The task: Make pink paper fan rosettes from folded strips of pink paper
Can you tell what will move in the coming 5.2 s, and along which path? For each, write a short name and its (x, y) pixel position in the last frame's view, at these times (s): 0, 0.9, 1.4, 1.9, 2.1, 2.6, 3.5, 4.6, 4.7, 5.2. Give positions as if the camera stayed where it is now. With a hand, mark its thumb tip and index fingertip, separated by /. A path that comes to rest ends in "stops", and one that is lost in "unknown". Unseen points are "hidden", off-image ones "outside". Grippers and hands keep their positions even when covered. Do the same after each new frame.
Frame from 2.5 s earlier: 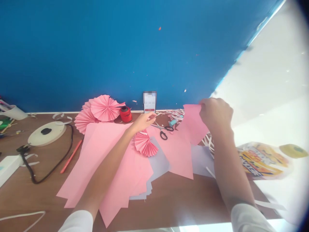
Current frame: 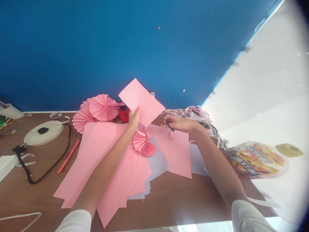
small pink paper sheet: (142, 103) (143, 102) (142, 101) (144, 102) (146, 102) (148, 105) (146, 106) (150, 114) (150, 114) (148, 115)
black-handled scissors: (168, 123) (163, 120) (161, 118) (164, 121) (164, 121) (162, 118) (159, 116) stops
left hand: (140, 107)/(138, 105) (141, 107)/(141, 104) (143, 108)/(140, 104) (147, 111)/(145, 107) (150, 112)/(148, 109) (151, 113)/(148, 109) (143, 108)/(143, 106) (151, 115)/(150, 112) (151, 115)/(150, 111) (147, 110)/(146, 107)
right hand: (165, 128)/(166, 125) (164, 128)/(161, 123) (163, 125)/(160, 122) (161, 125)/(159, 122) (160, 124)/(159, 121) (158, 122)/(159, 120) (159, 122)/(162, 124) (158, 121)/(156, 117) stops

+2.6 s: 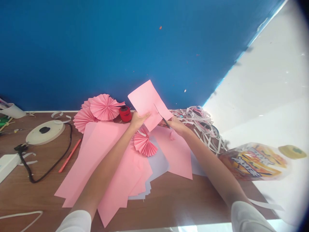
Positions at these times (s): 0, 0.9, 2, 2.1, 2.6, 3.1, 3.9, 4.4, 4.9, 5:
small pink paper sheet: (149, 105) (147, 105) (151, 114) (151, 114) (149, 115) (151, 120) (143, 127) (119, 133) (120, 147) (120, 147)
black-handled scissors: (163, 118) (160, 116) (160, 114) (160, 114) (159, 115) (160, 117) (158, 119) (172, 117) stops
left hand: (151, 113)/(149, 109) (144, 108)/(144, 106) (152, 115)/(151, 111) (152, 115)/(151, 111) (147, 110)/(147, 107) (150, 114)/(150, 111) (144, 119)/(146, 114) (116, 127)/(117, 123) (116, 116)/(113, 110) (126, 109)/(125, 107)
right hand: (159, 122)/(160, 120) (160, 122)/(163, 124) (159, 120)/(156, 117) (159, 121)/(156, 116) (158, 121)/(155, 117) (159, 122)/(156, 119) (157, 123)/(156, 119) (174, 118)/(177, 112) (178, 121)/(177, 120) (177, 120)/(176, 120)

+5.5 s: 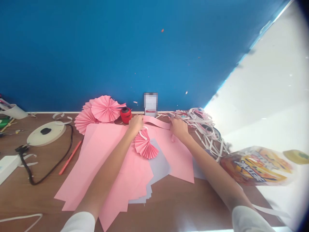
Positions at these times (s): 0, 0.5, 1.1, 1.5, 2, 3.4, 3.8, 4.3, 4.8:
pink paper strip: (156, 122) (153, 121) (159, 111) (162, 110) (160, 112) (164, 120) stops
left hand: (141, 120)/(142, 120) (143, 120)/(140, 113) (150, 115)/(148, 114) (155, 119)/(160, 111) (161, 118)/(163, 111) (162, 118)/(164, 124) (162, 118)/(164, 122) (159, 117)/(159, 125) (159, 119)/(159, 126)
right hand: (174, 123)/(170, 120) (166, 125)/(162, 119) (167, 119)/(165, 115) (166, 118)/(164, 115) (163, 118)/(158, 113) (167, 115)/(166, 110) (167, 115)/(167, 110) (169, 112)/(169, 118) (168, 113)/(168, 119)

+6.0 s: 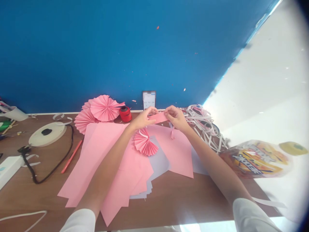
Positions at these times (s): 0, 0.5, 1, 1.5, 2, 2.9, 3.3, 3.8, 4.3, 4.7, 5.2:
left hand: (158, 121)/(158, 113) (163, 125)/(159, 119) (160, 123)/(158, 121) (157, 123)/(157, 122) (157, 122)/(160, 116) (163, 117)/(163, 120) (162, 116)/(164, 119) (162, 116)/(163, 120) (161, 116)/(162, 119) (158, 117)/(158, 121) (159, 119)/(157, 123)
right hand: (165, 114)/(166, 114) (164, 112)/(165, 112) (167, 113)/(163, 114) (163, 120)/(160, 120) (163, 118)/(163, 119) (163, 117)/(163, 115) (164, 117)/(163, 115) (164, 116)/(164, 119) (163, 115)/(163, 117) (164, 113)/(166, 117) (167, 111)/(169, 115)

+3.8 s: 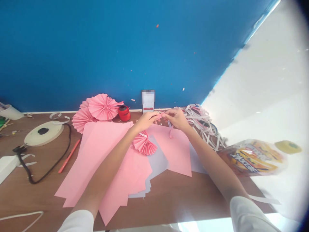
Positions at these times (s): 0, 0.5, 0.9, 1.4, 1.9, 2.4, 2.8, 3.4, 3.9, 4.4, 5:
pink paper strip: (160, 115) (159, 115) (158, 114) (160, 115) (160, 115) (159, 111) (160, 114) (160, 116) (156, 117) (158, 120) (157, 127)
curled white tape backing strip: (142, 134) (142, 134) (142, 134) (142, 134) (142, 134) (142, 134) (142, 134) (142, 134) (142, 134) (142, 134) (143, 122)
left hand: (161, 116)/(162, 119) (160, 115)/(161, 119) (157, 116)/(156, 120) (158, 118)/(155, 122) (157, 120)/(157, 123) (159, 119)/(159, 121) (160, 122)/(161, 123) (160, 125)/(161, 126) (154, 124)/(156, 125) (146, 126)/(143, 125) (141, 121)/(141, 122)
right hand: (163, 115)/(163, 118) (162, 115)/(162, 116) (163, 112)/(165, 117) (166, 110)/(168, 114) (168, 109)/(168, 112) (158, 119)/(156, 119) (161, 114)/(163, 118) (169, 108)/(168, 114) (164, 110)/(163, 108) (163, 113)/(165, 116) (160, 120)/(162, 121)

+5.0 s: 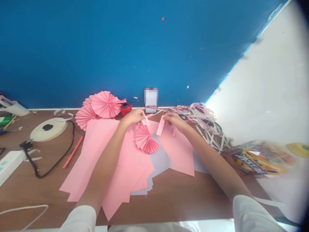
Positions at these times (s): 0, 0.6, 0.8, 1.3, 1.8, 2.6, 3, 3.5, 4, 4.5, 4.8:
pink paper strip: (161, 126) (169, 133) (169, 132) (161, 135) stops
small pleated pink paper fan: (146, 140) (146, 140) (146, 140) (147, 141) (144, 143) (143, 139) (146, 138) (157, 132) (154, 131) stops
curled white tape backing strip: (146, 121) (141, 109) (142, 113) stops
left hand: (143, 119)/(143, 120) (138, 109)/(142, 103) (140, 111)/(144, 108) (151, 134)/(150, 130) (151, 136)/(147, 135) (150, 130)/(152, 129) (154, 130)/(154, 128) (160, 123)/(154, 119) (155, 123)/(150, 120) stops
right hand: (163, 118)/(165, 120) (159, 126)/(162, 127) (161, 125)/(163, 127) (164, 121)/(164, 122) (180, 116)/(179, 115) (183, 112)/(183, 111) (174, 110)/(174, 111) (166, 124)/(166, 125) (169, 119)/(167, 120) (202, 119)/(204, 116) (198, 120)/(199, 116)

